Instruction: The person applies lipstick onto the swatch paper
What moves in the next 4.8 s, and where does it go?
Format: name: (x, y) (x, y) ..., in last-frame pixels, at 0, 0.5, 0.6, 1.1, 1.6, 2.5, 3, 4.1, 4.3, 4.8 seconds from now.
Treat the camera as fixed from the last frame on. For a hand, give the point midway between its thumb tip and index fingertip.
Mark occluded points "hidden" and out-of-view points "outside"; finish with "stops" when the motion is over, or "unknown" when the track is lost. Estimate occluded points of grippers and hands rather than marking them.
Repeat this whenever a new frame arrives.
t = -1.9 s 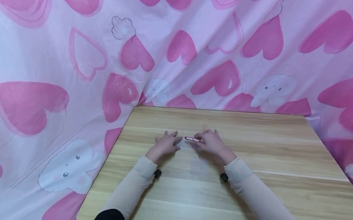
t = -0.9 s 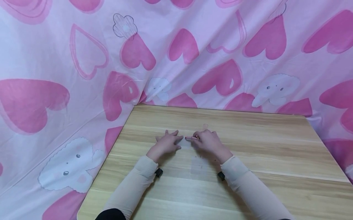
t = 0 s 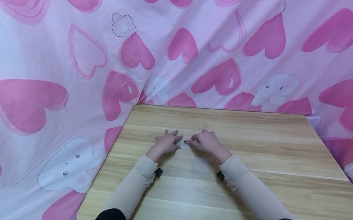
red lipstick in rose-gold tube: (193, 141) (192, 143) (192, 142) (192, 143) (191, 144) (193, 142) (201, 140) (209, 141) stops
right hand: (190, 142) (190, 145) (190, 146) (190, 146) (190, 147) (192, 144) (201, 142) (211, 144) stops

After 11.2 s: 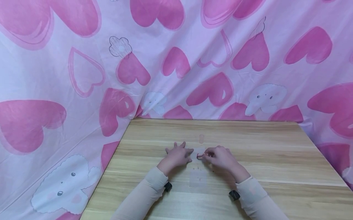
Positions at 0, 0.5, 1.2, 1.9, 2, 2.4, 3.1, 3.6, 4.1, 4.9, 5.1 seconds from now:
red lipstick in rose-gold tube: (205, 155) (206, 155) (206, 156) (208, 163) (208, 164) (207, 165) (207, 169) (207, 169) (207, 170) stops
right hand: (204, 158) (205, 157) (207, 158) (209, 165) (209, 166) (208, 168) (208, 171) (208, 171) (207, 173) stops

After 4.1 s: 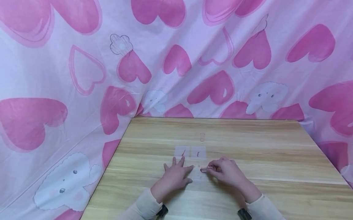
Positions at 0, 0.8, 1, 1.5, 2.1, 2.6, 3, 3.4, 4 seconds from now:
red lipstick in rose-gold tube: (208, 169) (208, 170) (208, 171) (208, 172) (207, 173) (207, 175) (206, 176) (206, 177) (206, 179)
right hand: (208, 171) (208, 173) (208, 173) (208, 175) (208, 176) (207, 177) (207, 178) (206, 180) (206, 182)

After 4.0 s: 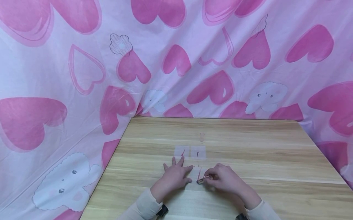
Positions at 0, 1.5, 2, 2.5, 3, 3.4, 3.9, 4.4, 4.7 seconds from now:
red lipstick in rose-gold tube: (205, 178) (209, 163) (209, 157) (206, 156) stops
left hand: (194, 175) (194, 173) (198, 160) (206, 157) stops
right hand: (205, 182) (210, 165) (211, 159) (208, 158) stops

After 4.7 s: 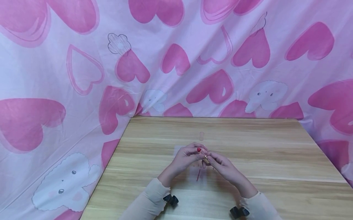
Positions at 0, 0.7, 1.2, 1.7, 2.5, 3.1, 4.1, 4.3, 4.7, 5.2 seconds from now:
red lipstick in rose-gold tube: (205, 156) (204, 154) (205, 157) (205, 156) (205, 155) (205, 152) (208, 147) stops
left hand: (206, 157) (206, 154) (208, 156) (207, 156) (207, 155) (207, 150) (204, 134) (203, 132) (205, 135) (204, 131)
right hand: (205, 159) (205, 157) (204, 158) (204, 158) (205, 158) (205, 154) (208, 151) stops

